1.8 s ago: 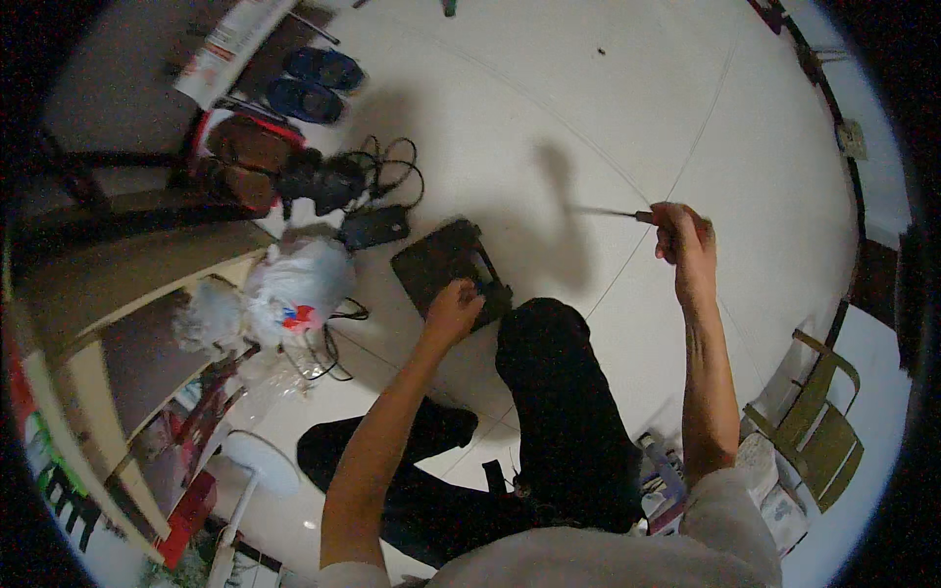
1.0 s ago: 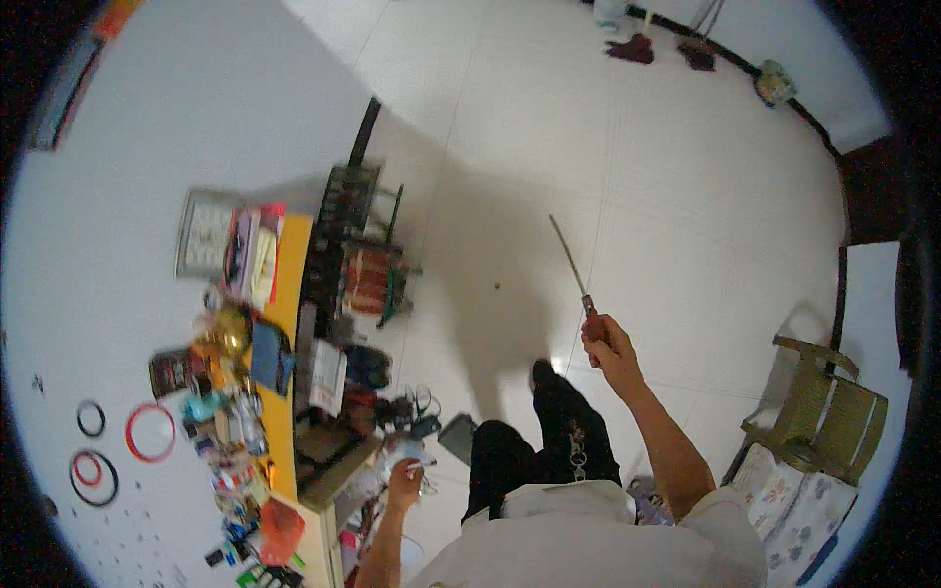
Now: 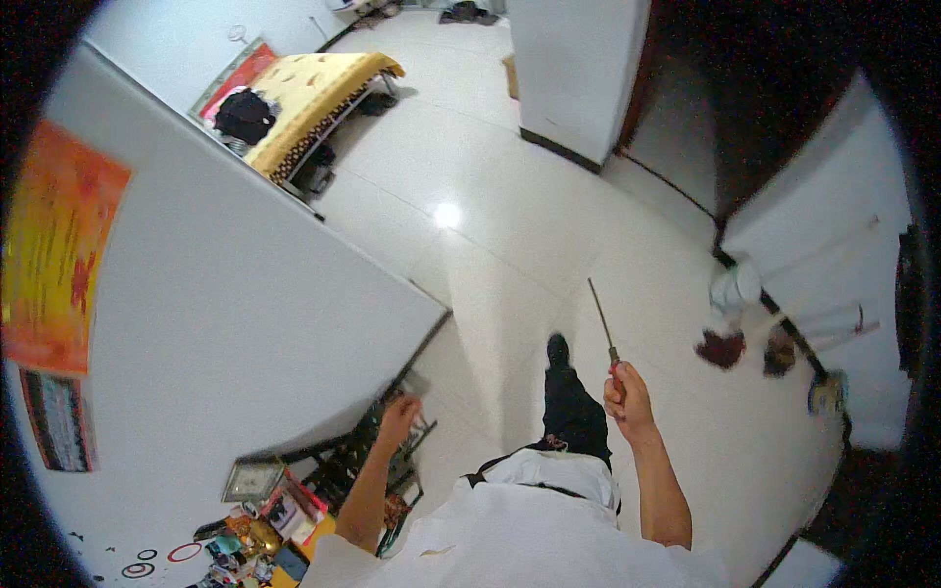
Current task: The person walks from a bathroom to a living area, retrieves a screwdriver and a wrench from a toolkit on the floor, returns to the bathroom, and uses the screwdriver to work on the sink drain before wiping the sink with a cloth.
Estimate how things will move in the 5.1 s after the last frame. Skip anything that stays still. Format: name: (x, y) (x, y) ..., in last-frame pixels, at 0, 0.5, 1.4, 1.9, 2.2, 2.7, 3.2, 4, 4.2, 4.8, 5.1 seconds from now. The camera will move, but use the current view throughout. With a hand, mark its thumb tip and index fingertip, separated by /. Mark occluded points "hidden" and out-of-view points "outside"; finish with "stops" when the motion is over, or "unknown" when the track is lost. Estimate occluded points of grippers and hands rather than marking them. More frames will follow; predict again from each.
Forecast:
long red-handled screwdriver: (610, 344) (474, 75) outside outside outside outside outside outside stops
left hand: (416, 405)/(418, 404) (459, 348)/(456, 353) (368, 98)/(366, 103) (392, 57)/(393, 58) outside outside outside outside stops
right hand: (623, 360)/(614, 371) (484, 80)/(486, 88) outside outside outside outside outside outside stops

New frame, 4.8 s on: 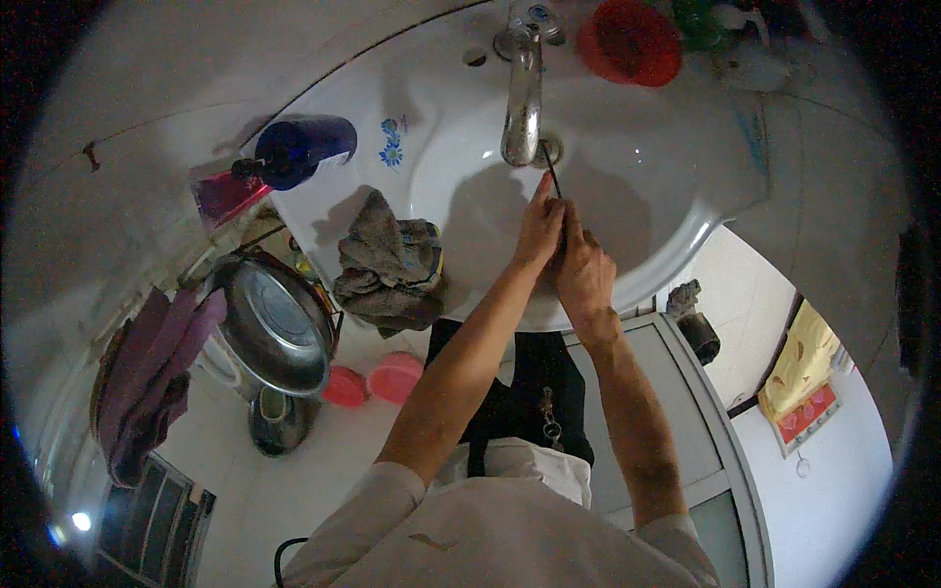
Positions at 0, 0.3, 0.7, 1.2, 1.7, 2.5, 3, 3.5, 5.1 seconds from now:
long red-handled screwdriver: (560, 198) (570, 192) (585, 162) (588, 185) (591, 204) (596, 209) (598, 199) (594, 199) (560, 219)
left hand: (563, 204)/(551, 173) (575, 193)/(561, 170) (586, 156)/(585, 153) (556, 202)/(550, 169) (528, 182)/(544, 147) (527, 177)/(545, 151) (565, 177)/(564, 178) (568, 171)/(577, 173) (550, 178)/(561, 181)
right hand: (562, 245)/(574, 203) (574, 230)/(575, 204) (602, 182)/(592, 171) (609, 214)/(602, 189) (608, 246)/(604, 213) (607, 245)/(604, 211) (623, 233)/(611, 200) (612, 225)/(604, 200) (571, 270)/(572, 223)

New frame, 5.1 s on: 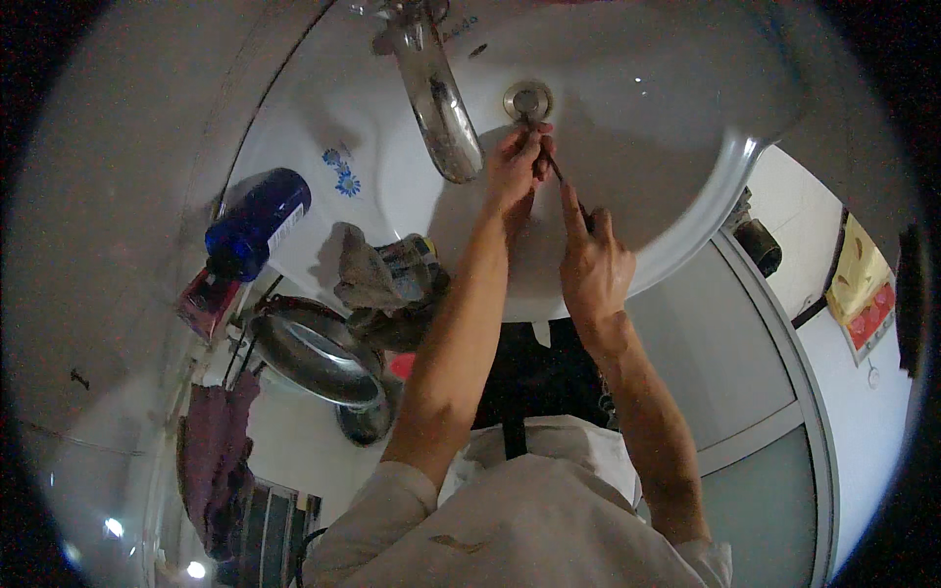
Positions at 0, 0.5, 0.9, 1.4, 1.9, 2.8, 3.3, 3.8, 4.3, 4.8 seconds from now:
long red-handled screwdriver: (560, 178) (570, 180) (561, 170) (563, 178) (613, 191) (619, 192) (622, 192) (622, 191) (633, 160) (608, 149)
left hand: (537, 131)/(551, 129) (546, 138)/(555, 143) (538, 126)/(548, 132) (525, 133)/(531, 143) (526, 111)/(518, 97) (533, 119)/(524, 111) (533, 110)/(522, 95) (535, 108)/(523, 96) (531, 107)/(514, 95) (524, 108)/(515, 96)
right hand: (586, 236)/(572, 183) (594, 242)/(592, 189) (587, 225)/(581, 177) (582, 246)/(583, 190) (625, 250)/(636, 211) (622, 242)/(644, 215) (623, 244)/(645, 216) (631, 244)/(650, 214) (657, 199)/(656, 173) (633, 177)/(630, 156)

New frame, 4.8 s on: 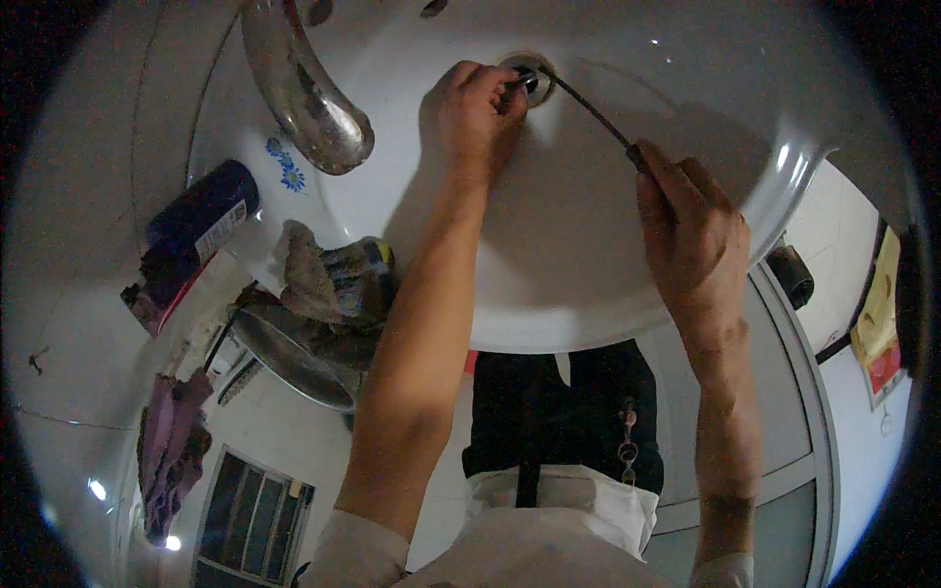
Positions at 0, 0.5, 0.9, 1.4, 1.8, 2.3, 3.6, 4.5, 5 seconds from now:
long red-handled screwdriver: (620, 138) (631, 94) (621, 69) (624, 73) (632, 81) (642, 107) (542, 174) (532, 160) (533, 159)
right hand: (653, 177)/(650, 149) (699, 133)/(667, 98) (687, 77)/(652, 58) (688, 86)/(658, 62) (704, 96)/(663, 68) (703, 143)/(672, 102) (537, 235)/(551, 175) (506, 236)/(539, 177) (506, 232)/(539, 176)

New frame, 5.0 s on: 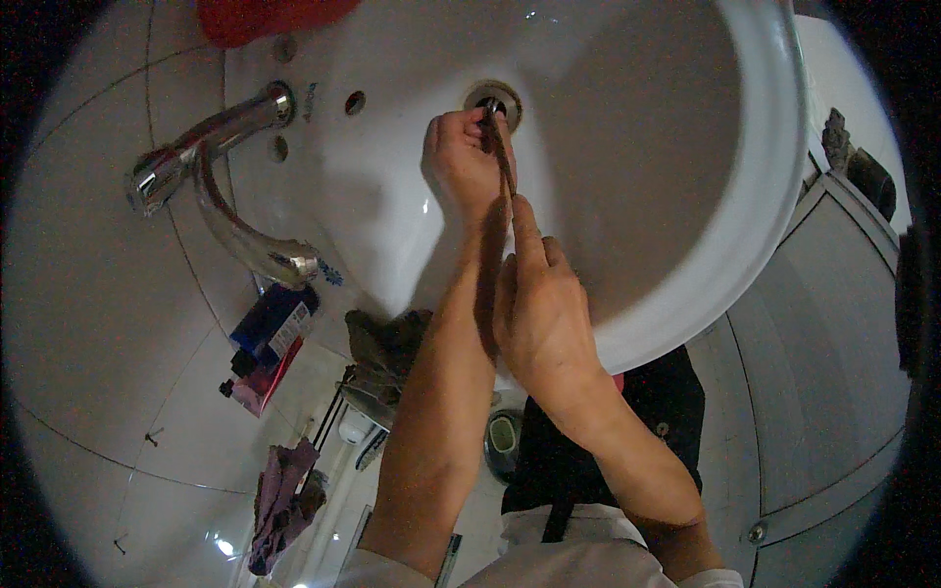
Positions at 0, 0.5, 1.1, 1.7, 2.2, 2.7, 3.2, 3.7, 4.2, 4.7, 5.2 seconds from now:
long red-handled screwdriver: (512, 188) (539, 178) (562, 139) (578, 132) (582, 132) (582, 131) (586, 131) (587, 131) (579, 132) (577, 135) (602, 135)
left hand: (495, 117)/(479, 116) (499, 121)/(481, 120) (500, 126)/(482, 123) (486, 117)/(475, 116) (489, 112)/(481, 119) (484, 116)/(478, 119) (488, 110)/(474, 113) (496, 122)/(486, 124) (499, 122)/(488, 117) (495, 121)/(488, 118) (514, 132)/(494, 112)
right hand: (512, 267)/(528, 201) (556, 270)/(554, 198) (620, 241)/(595, 177) (619, 245)/(609, 168) (637, 231)/(616, 169) (636, 233)/(618, 170) (636, 229)/(617, 167) (638, 229)/(620, 168) (632, 230)/(612, 167) (634, 232)/(608, 172) (637, 247)/(625, 168)

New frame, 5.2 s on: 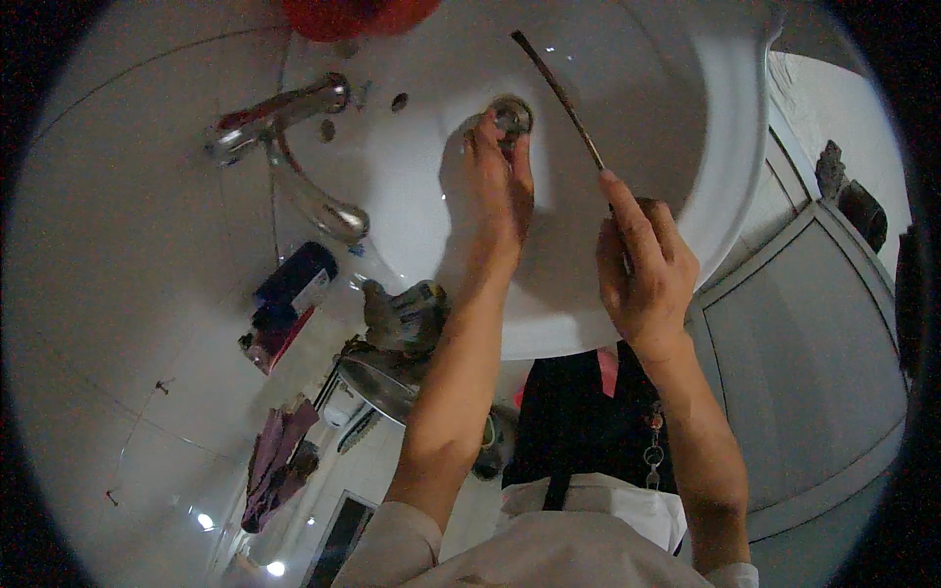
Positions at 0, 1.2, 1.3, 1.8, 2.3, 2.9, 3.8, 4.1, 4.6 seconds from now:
long red-handled screwdriver: (591, 147) outside outside outside hidden hidden hidden hidden hidden
left hand: (519, 139)/(504, 120) (515, 157)/(490, 137) (518, 164)/(491, 144) (549, 175)/(529, 164) (570, 180)/(551, 167) (463, 171)/(482, 166) (458, 176)/(469, 160) (437, 166)/(469, 141) (387, 191)/(405, 152)
right hand: (615, 240)/(606, 174) outside outside (246, 171)/(244, 119) (262, 144)/(230, 125) (253, 134)/(230, 107) (256, 141)/(235, 114) (266, 138)/(244, 109) (263, 141)/(240, 118)

